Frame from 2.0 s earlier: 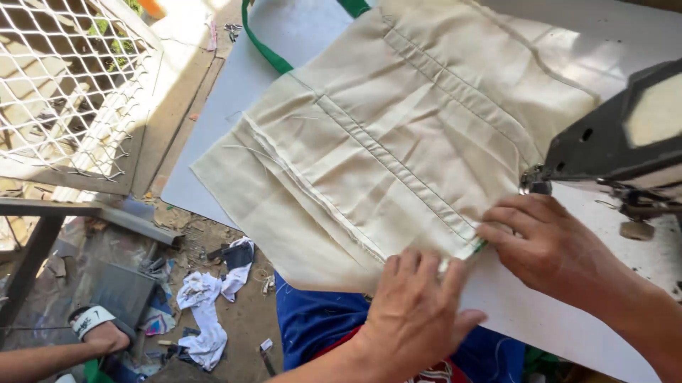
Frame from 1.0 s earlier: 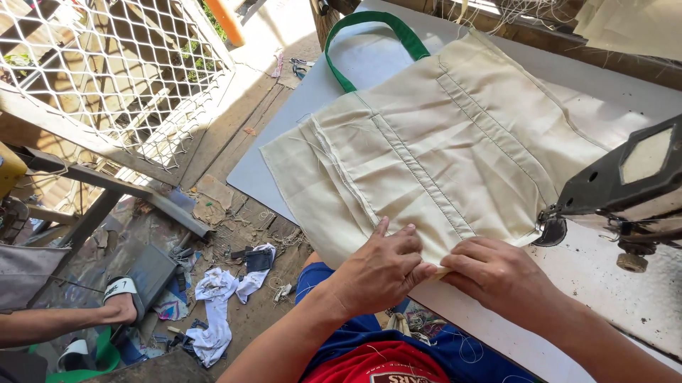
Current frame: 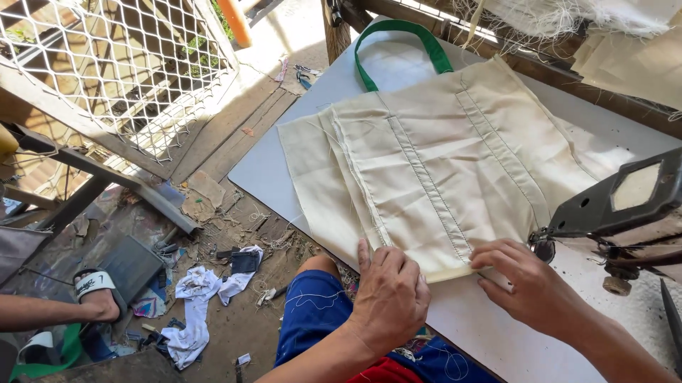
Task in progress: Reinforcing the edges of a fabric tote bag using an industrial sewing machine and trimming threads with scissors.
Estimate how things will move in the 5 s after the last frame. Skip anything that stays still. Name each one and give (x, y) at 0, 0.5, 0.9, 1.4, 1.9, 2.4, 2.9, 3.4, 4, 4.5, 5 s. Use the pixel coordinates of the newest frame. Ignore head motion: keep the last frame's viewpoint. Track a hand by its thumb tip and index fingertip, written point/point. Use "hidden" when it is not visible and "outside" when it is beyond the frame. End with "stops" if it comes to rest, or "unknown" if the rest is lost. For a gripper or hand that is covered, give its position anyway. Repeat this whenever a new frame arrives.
cream tote bag with green handle: (435, 170) (438, 168) (437, 166) (435, 163) (435, 165) (429, 165) (425, 166) (428, 166) (429, 166) (436, 163) (429, 158)
left hand: (421, 277)/(413, 278) (462, 286)/(458, 265) (454, 278)/(463, 266) (462, 274)/(449, 274) (451, 271)/(442, 276) (461, 276)/(463, 269) (451, 279)/(456, 274) (455, 267)/(477, 250) (482, 261)/(479, 248) (478, 250)/(469, 248) (487, 246)/(485, 241)
right hand: (476, 280)/(472, 268) (486, 273)/(476, 263) (486, 273)/(478, 267) (480, 268)/(483, 270) (471, 260)/(479, 272) (500, 295)/(482, 271) (490, 285)/(492, 267) (495, 273)/(487, 250) (492, 251)/(484, 257) outside outside

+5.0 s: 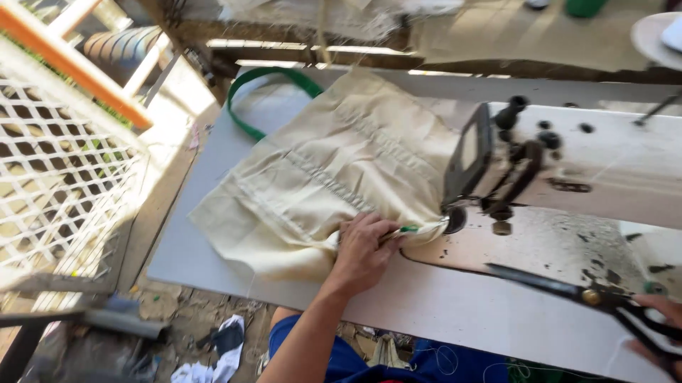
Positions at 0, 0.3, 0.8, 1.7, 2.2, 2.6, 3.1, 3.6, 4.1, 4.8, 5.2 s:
cream tote bag with green handle: (325, 181) (329, 173) (345, 162) (341, 159) (334, 164) (325, 195) (323, 209) (320, 205) (321, 203) (322, 199) (326, 197)
black tailor's scissors: (591, 297) (487, 236) (468, 225) (465, 224) (468, 217) (543, 304) (599, 288) (582, 274) stops
left hand: (405, 237)/(405, 232) (404, 238)/(408, 228) (409, 224)/(416, 224) (408, 229)/(407, 227) (407, 233)/(408, 229) (379, 242)/(379, 242) (395, 302)/(398, 278) (390, 285)/(387, 295) (388, 284)/(385, 278) (401, 285)/(395, 290) (397, 285)/(389, 294)
right hand: (620, 343)/(638, 296) (511, 294)/(530, 239) (496, 271)/(518, 239) (511, 248)/(533, 243) (508, 239)/(514, 222) (577, 314)/(584, 294) (603, 339)/(639, 323) (438, 273)/(431, 266) (414, 262)/(403, 257) (414, 263)/(412, 262) (411, 262)/(419, 265)

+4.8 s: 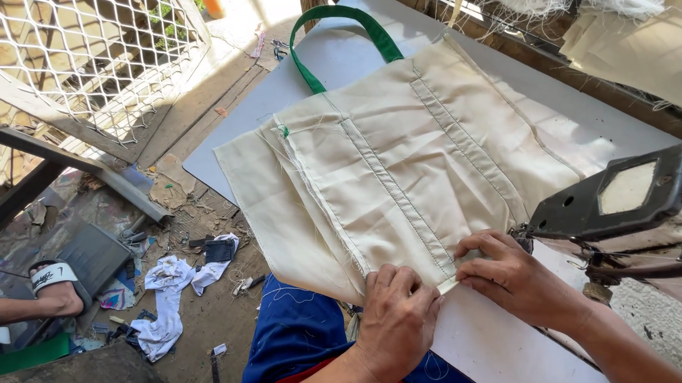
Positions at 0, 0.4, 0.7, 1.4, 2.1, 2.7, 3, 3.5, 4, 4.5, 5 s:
cream tote bag with green handle: (394, 170) (396, 169) (390, 170) (384, 196) (397, 216) (398, 212) (399, 213) (402, 208) stops
left hand: (441, 296)/(433, 298) (436, 294)/(423, 299) (427, 300)/(429, 296) (443, 320)/(446, 318) (489, 276)/(495, 272) (463, 272)/(503, 268) (472, 278)/(501, 278) (477, 275)/(504, 273) (473, 274)/(500, 282) (462, 273)/(499, 284) (478, 274)/(505, 274)
right hand: (464, 280)/(460, 278) (455, 275)/(460, 282) (454, 276)/(459, 277) (461, 312)/(458, 301) (474, 333)/(475, 315) (469, 340)/(471, 316) (479, 341)/(475, 317) (480, 333)/(477, 312) (480, 335)/(477, 312) (478, 328)/(475, 307) (473, 328)/(474, 306)

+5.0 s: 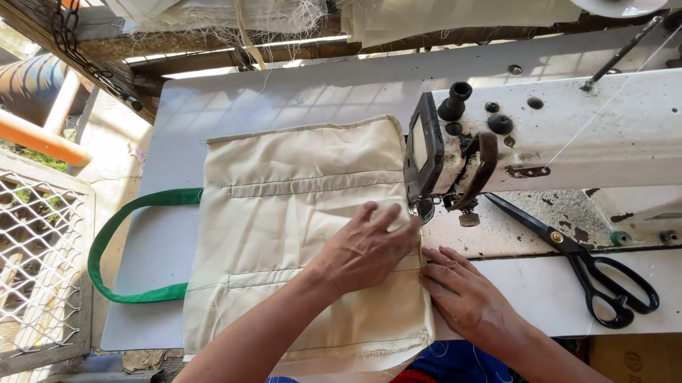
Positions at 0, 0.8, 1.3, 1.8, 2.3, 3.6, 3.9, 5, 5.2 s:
cream tote bag with green handle: (309, 236) (305, 233) (309, 229) (308, 226) (310, 222) (309, 214) (308, 201) (310, 197) (310, 187)
left hand: (400, 249)/(419, 234) (383, 256)/(415, 241) (388, 245)/(416, 234) (388, 246)/(415, 234) (385, 251)/(415, 232) (392, 228)/(410, 226) (392, 218)/(412, 222) (395, 234)/(412, 236) (388, 216)/(411, 220)
right hand: (426, 293)/(415, 275) (427, 286)/(416, 273) (425, 283)/(415, 264) (426, 280)/(415, 265) (428, 281)/(416, 265) (421, 271)/(412, 255) (419, 260)/(411, 247) (428, 271)/(415, 259) (422, 253)/(412, 243)

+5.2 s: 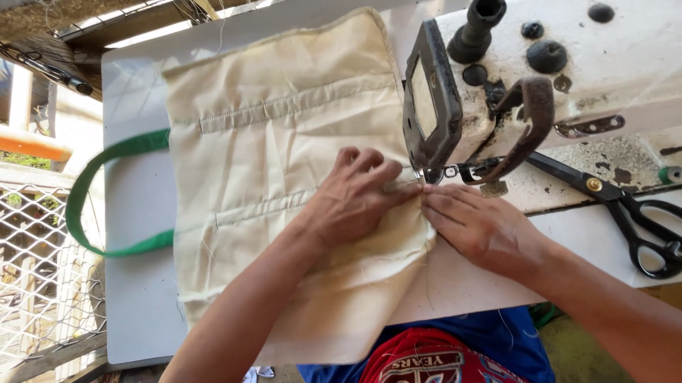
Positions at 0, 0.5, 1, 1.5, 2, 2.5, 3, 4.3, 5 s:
cream tote bag with green handle: (293, 165) (289, 173) (289, 164) (285, 171) (288, 176) (295, 175) (295, 179) (289, 179) (285, 165)
left hand: (389, 188)/(417, 189) (428, 271)/(395, 253) (398, 252)/(383, 241) (413, 245)/(403, 255) (407, 262)/(412, 245) (417, 250)/(415, 250) (420, 243)/(407, 249) (416, 246)/(405, 249) (407, 237)/(410, 234)
right hand: (433, 223)/(420, 213) (423, 219)/(408, 216) (416, 235)/(410, 226) (425, 233)/(413, 223) (426, 234)/(422, 228) (430, 227)/(426, 221) (427, 233)/(418, 222) (423, 243)/(414, 234) (441, 238)/(430, 229)

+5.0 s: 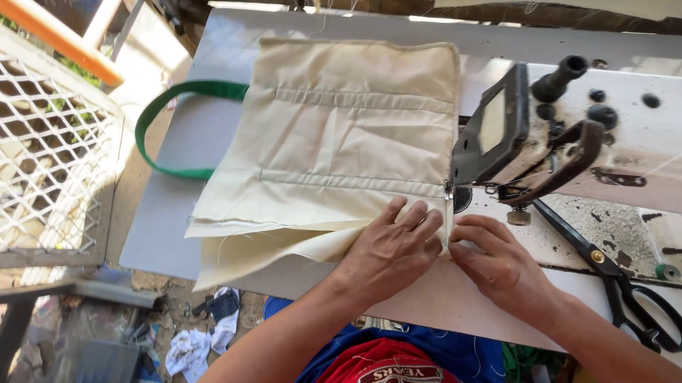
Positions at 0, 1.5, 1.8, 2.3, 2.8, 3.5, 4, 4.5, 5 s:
cream tote bag with green handle: (341, 149) (346, 134) (347, 134) (344, 132) (341, 129) (342, 128) (342, 135) (338, 132) (340, 125)
left hand: (423, 245)/(426, 244) (419, 237)/(442, 221) (421, 238)/(440, 229) (424, 231)/(442, 220) (429, 235)/(430, 233) (417, 244)/(436, 233) (433, 242)/(437, 236) (431, 245)/(437, 235) (427, 230)/(439, 219)
right hand: (451, 257)/(444, 246) (450, 251)/(444, 244) (453, 251)/(442, 239) (453, 242)/(448, 233) (458, 232)/(449, 224) (454, 247)/(447, 234) (445, 237)/(436, 222) (446, 240)/(436, 224) (447, 237)/(444, 212)

